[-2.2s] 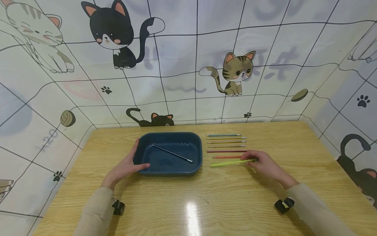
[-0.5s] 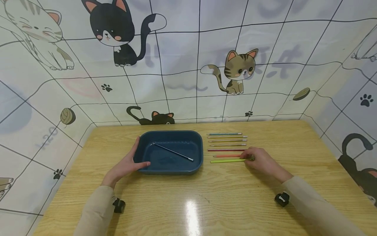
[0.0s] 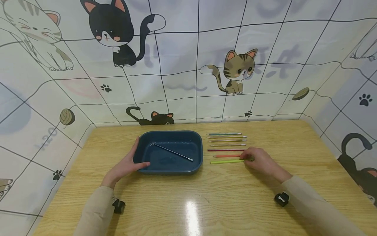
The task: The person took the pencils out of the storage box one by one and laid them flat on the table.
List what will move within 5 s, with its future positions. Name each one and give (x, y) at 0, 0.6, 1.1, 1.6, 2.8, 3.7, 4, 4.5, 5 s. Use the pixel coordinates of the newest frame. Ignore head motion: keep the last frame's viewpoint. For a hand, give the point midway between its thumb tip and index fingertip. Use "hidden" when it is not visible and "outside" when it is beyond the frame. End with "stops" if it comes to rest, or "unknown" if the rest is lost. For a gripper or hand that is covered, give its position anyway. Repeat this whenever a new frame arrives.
right hand: (245, 161) (245, 161) (237, 154) (221, 153) (180, 154) (180, 155) (178, 157) (176, 157) (174, 156)

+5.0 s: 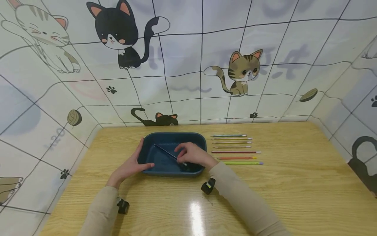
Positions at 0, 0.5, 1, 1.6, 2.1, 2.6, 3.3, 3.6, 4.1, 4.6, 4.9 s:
dark blue pencil: (171, 155) (171, 150) (179, 150) (191, 156) (208, 160) (228, 161) (241, 168) stops
right hand: (178, 157) (180, 156) (192, 157) (208, 164) (227, 168) (247, 167) (259, 168) (257, 168) stops

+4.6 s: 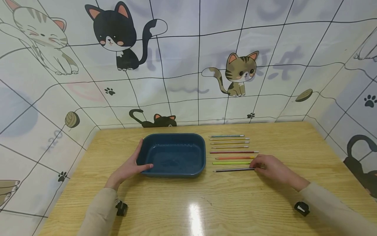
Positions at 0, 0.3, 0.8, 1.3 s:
right hand: (255, 169) (254, 169) (256, 166) (260, 162)

